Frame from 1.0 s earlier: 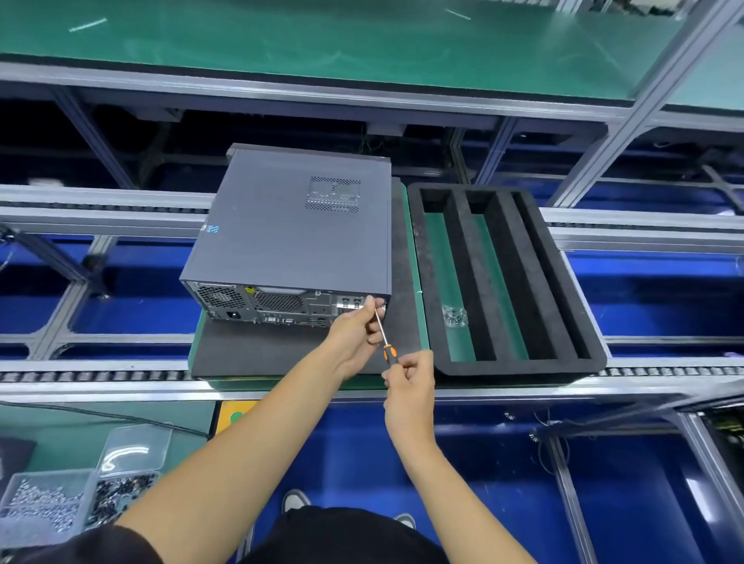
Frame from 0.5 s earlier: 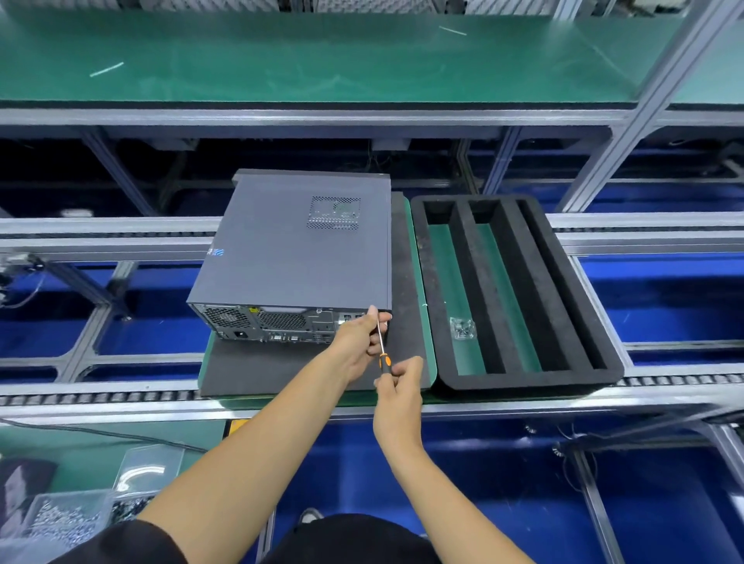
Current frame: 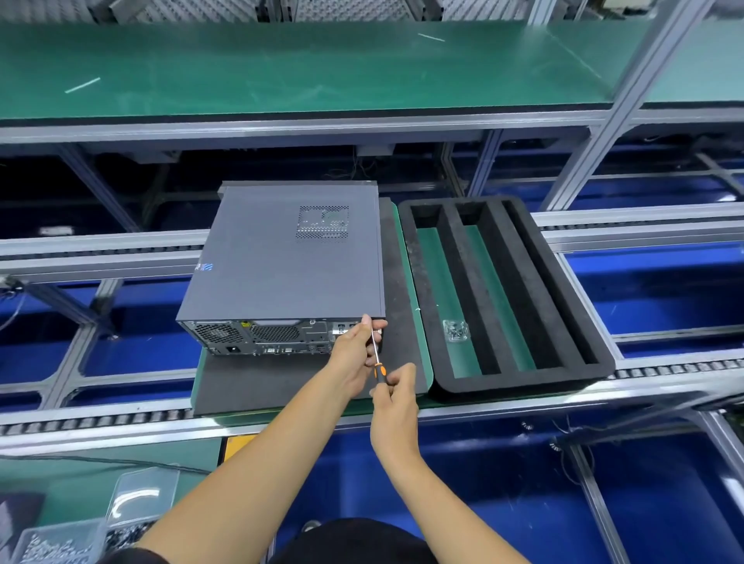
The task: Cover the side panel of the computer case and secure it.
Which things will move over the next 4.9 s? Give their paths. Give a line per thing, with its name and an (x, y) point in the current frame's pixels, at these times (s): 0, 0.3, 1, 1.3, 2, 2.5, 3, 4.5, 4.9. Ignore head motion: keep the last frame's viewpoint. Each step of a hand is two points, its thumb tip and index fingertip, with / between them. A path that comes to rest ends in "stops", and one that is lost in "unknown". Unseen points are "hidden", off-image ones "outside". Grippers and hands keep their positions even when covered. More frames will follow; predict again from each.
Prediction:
left hand: (366, 320)/(383, 328) (365, 320)/(382, 327) (365, 323)/(382, 327) (365, 326)/(384, 331) (369, 327)/(381, 337) (369, 327)/(377, 339) (369, 330)/(377, 339) (364, 326)/(373, 346) (325, 328)/(332, 349)
right hand: (385, 386)/(386, 388) (383, 386)/(385, 388) (382, 386)/(378, 389) (379, 385)/(371, 391) (366, 381)/(366, 389) (371, 379)/(352, 385) (365, 383)/(364, 388) (368, 379)/(359, 389) (368, 375)/(362, 386)

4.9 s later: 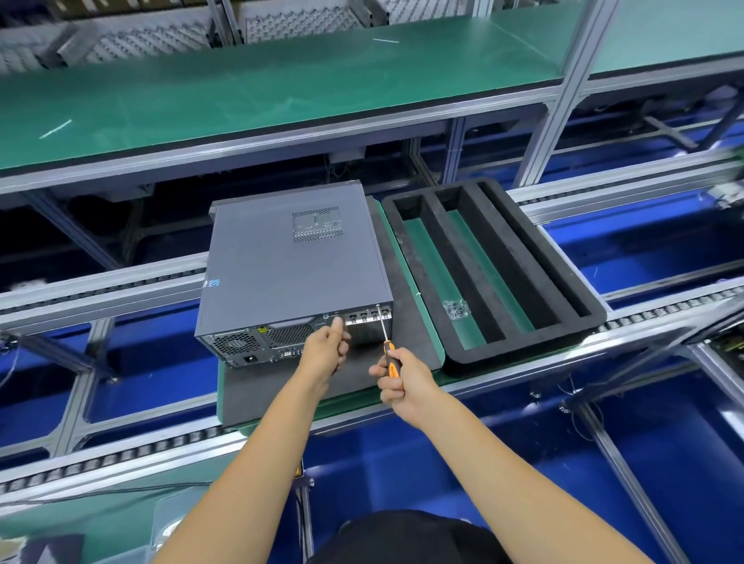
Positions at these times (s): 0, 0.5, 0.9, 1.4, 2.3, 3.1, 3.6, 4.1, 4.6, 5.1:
orange and black screwdriver: (389, 347) (349, 377) (311, 392) (289, 388) (267, 374) (266, 373) (258, 375) (257, 377) (260, 375) (272, 373)
left hand: (338, 320)/(348, 339) (309, 335)/(311, 340) (282, 353)/(282, 349) (261, 349)/(272, 349) (256, 328)/(268, 334) (255, 344)/(267, 339) (258, 342)/(262, 338) (254, 343)/(244, 341) (256, 344)/(243, 340) (262, 343)/(234, 345)
right hand: (387, 356)/(383, 366) (356, 395)/(350, 405) (322, 405)/(318, 416) (299, 401)/(295, 413) (273, 389)/(264, 397) (267, 384)/(257, 394) (256, 386)/(242, 393) (255, 382)/(235, 396) (258, 381)/(245, 396) (277, 377)/(272, 386)

